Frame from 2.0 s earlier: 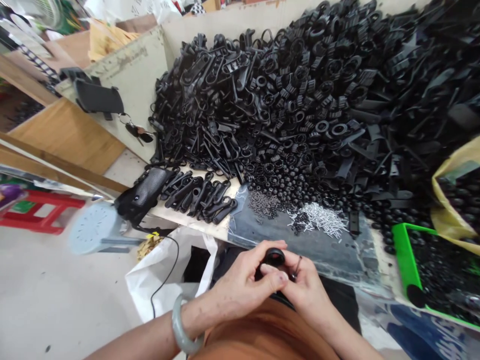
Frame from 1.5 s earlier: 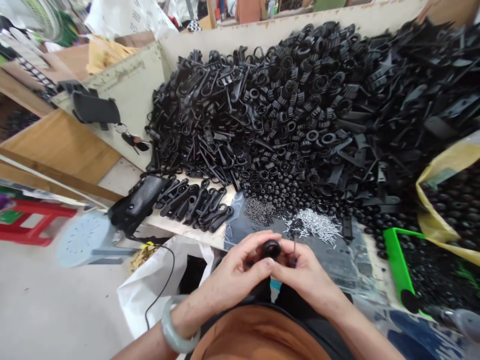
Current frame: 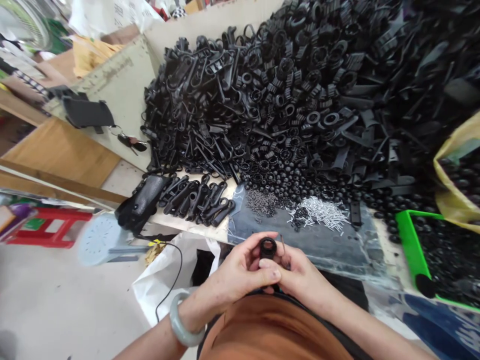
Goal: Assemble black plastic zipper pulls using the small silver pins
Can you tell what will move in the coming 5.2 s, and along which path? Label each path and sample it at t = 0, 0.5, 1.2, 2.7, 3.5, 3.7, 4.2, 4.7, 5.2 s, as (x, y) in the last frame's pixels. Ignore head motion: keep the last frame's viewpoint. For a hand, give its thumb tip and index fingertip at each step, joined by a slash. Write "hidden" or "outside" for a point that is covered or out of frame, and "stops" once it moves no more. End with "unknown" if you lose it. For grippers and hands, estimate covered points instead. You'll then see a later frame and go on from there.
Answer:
black plastic pull with round head: (268, 255) (271, 264) (264, 255) (234, 222) (234, 217) (226, 210) hidden hidden hidden
black plastic pull with ring end: hidden hidden hidden hidden hidden hidden hidden (216, 209) (233, 218)
thin metal awl with dark handle: (284, 249) (281, 259) (286, 241) hidden (247, 205) (238, 200) (251, 179) (253, 172) (259, 187)
left hand: (283, 273)/(277, 237) (283, 274)/(284, 253) (254, 230)/(271, 226) (230, 228)/(239, 227) (230, 229)/(236, 222) (221, 222)/(227, 220) (200, 203)/(201, 198) (218, 209)/(221, 206) (242, 205)/(241, 199)
right hand: (257, 259)/(259, 267) (258, 273)/(259, 275) (261, 242)/(261, 254) (224, 223)/(230, 222) (229, 214)/(230, 216) (219, 208)/(226, 217) (241, 183)/(240, 183) (251, 179)/(254, 187) (251, 189)/(247, 185)

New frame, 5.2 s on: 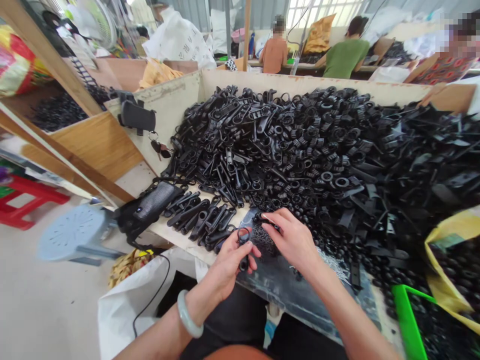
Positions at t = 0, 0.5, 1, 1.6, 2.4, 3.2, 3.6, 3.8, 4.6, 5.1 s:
black plastic pull with ring end: (244, 250) (247, 262) (270, 287) (273, 291) (276, 298) (280, 304) (275, 283) (265, 280) (247, 293) (258, 257)
black ribbed plastic ring: (260, 219) (278, 244) (282, 272) (282, 283) (281, 291) (283, 299) (276, 278) (269, 274) (250, 289) (261, 255)
thin metal awl with dark handle: (273, 225) (303, 245) (309, 289) (305, 305) hidden (307, 303) (295, 280) (290, 271) (268, 293) (303, 266)
left hand: (259, 241)/(253, 233) (254, 243)/(261, 244) (278, 257)/(282, 278) (279, 266)/(283, 295) (290, 300)/(294, 294) (287, 302)/(294, 302) (268, 283)/(280, 268) (272, 291)/(270, 269) (268, 306)/(261, 298) (255, 258)/(260, 260)
right hand: (265, 225)/(260, 219) (281, 246)/(278, 235) (285, 281)/(285, 265) (287, 291)/(282, 278) (297, 305)/(286, 291) (291, 303)/(281, 274) (277, 275)/(269, 259) (277, 275)/(266, 263) (270, 298)/(260, 286) (292, 260)/(287, 263)

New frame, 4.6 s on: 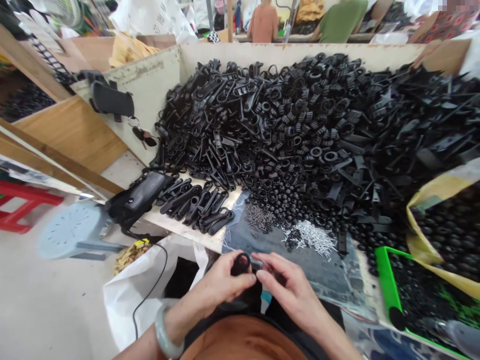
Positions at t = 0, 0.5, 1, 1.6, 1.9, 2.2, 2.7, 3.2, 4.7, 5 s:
black plastic pull with ring end: (240, 266) (251, 235) (244, 239) (248, 237) (240, 234) (237, 233) (241, 235) (236, 247) (248, 250) (247, 249)
black ribbed plastic ring: (243, 262) (254, 233) (247, 238) (251, 235) (243, 230) (239, 228) (243, 231) (240, 231) (250, 243) (249, 242)
thin metal awl with dark handle: (259, 264) (292, 238) (278, 233) (291, 232) (278, 230) (284, 236) (272, 236) (271, 241) (287, 246) (287, 251)
left hand: (259, 275)/(253, 269) (248, 236)/(253, 237) (242, 240)/(247, 242) (249, 236)/(248, 242) (247, 232)/(249, 236) (253, 230)/(253, 237) (256, 232)/(252, 245) (257, 236)/(249, 244) (270, 246)/(263, 256) (270, 249)/(262, 256)
right hand: (260, 267)/(252, 259) (282, 234)/(278, 237) (276, 234)/(273, 239) (287, 232)/(283, 235) (280, 230)/(277, 235) (272, 235)/(269, 237) (262, 237)/(257, 241) (266, 237)/(260, 239) (274, 249)/(274, 224) (273, 253)/(274, 236)

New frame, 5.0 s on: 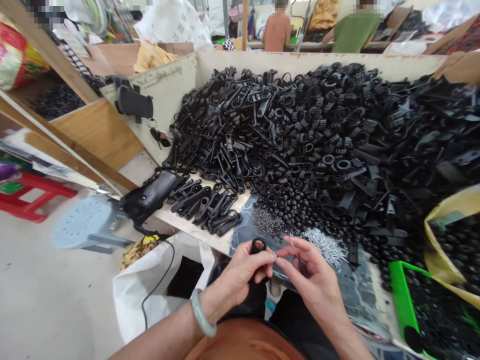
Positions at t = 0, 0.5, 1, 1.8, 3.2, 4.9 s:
black plastic pull with ring end: (256, 253) (261, 263) (262, 267) (265, 266) (267, 250) (260, 246)
black ribbed plastic ring: (258, 246) (261, 245) (263, 249) (269, 254) (271, 245) (263, 241)
thin metal awl with dark handle: (297, 258) (296, 257) (293, 261) (289, 269) (280, 258) (268, 257)
left hand: (279, 255)/(271, 261) (279, 249)/(274, 259) (282, 254)/(277, 261) (279, 283)/(280, 272) (278, 251)/(272, 251) (267, 247)/(263, 250)
right hand: (282, 258)/(283, 242) (284, 257)/(281, 253) (283, 259)/(279, 256) (276, 265)/(272, 259) (297, 273)/(276, 257) (280, 270)/(266, 253)

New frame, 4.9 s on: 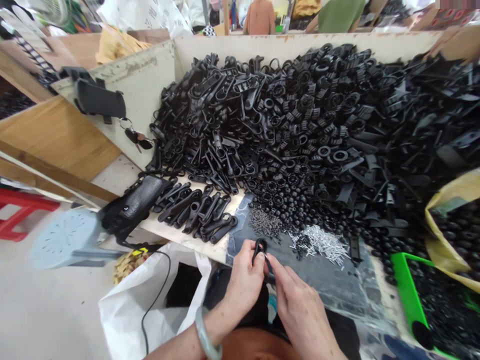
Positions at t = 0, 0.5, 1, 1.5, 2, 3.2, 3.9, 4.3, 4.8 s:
black plastic pull with ring end: (258, 251) (258, 251) (261, 250) (259, 247) (257, 245) (251, 243) (260, 246) (272, 259) (274, 262)
black ribbed plastic ring: (261, 245) (261, 245) (263, 245) (262, 242) (260, 239) (254, 239) (262, 228) (270, 238) (275, 241)
thin metal awl with dark handle: (268, 261) (269, 260) (270, 257) (271, 255) (274, 251) (266, 243) (313, 258) (319, 261) (315, 255)
right hand: (282, 275)/(264, 257) (282, 270)/(263, 256) (286, 271)/(265, 258) (284, 263)/(263, 254) (283, 261)/(268, 251) (271, 243)/(265, 248) (295, 255)/(290, 251) (299, 253)/(292, 250) (298, 254)/(288, 255)

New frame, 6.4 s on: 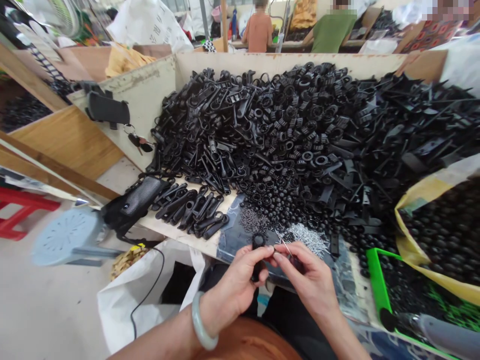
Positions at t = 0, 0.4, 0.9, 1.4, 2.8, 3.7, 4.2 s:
black plastic pull with ring end: (257, 254) (261, 257) (268, 264) (267, 255) (257, 244) (258, 246) (236, 219)
black ribbed plastic ring: (258, 240) (262, 244) (272, 253) (272, 245) (262, 240) (263, 241) (240, 216)
thin metal awl with dark handle: (289, 251) (291, 256) (291, 268) (288, 262) (270, 251) (269, 254) (345, 245)
left hand: (276, 250)/(268, 255) (279, 256)/(265, 258) (277, 281)/(277, 268) (273, 275)/(275, 260) (264, 247)/(264, 247) (262, 250)/(266, 252) (245, 226)/(240, 225)
right hand: (276, 254)/(273, 253) (280, 259)/(277, 256) (280, 265)/(277, 261) (279, 258)/(273, 259) (284, 261)/(266, 250) (278, 261)/(263, 257) (343, 254)/(334, 251)

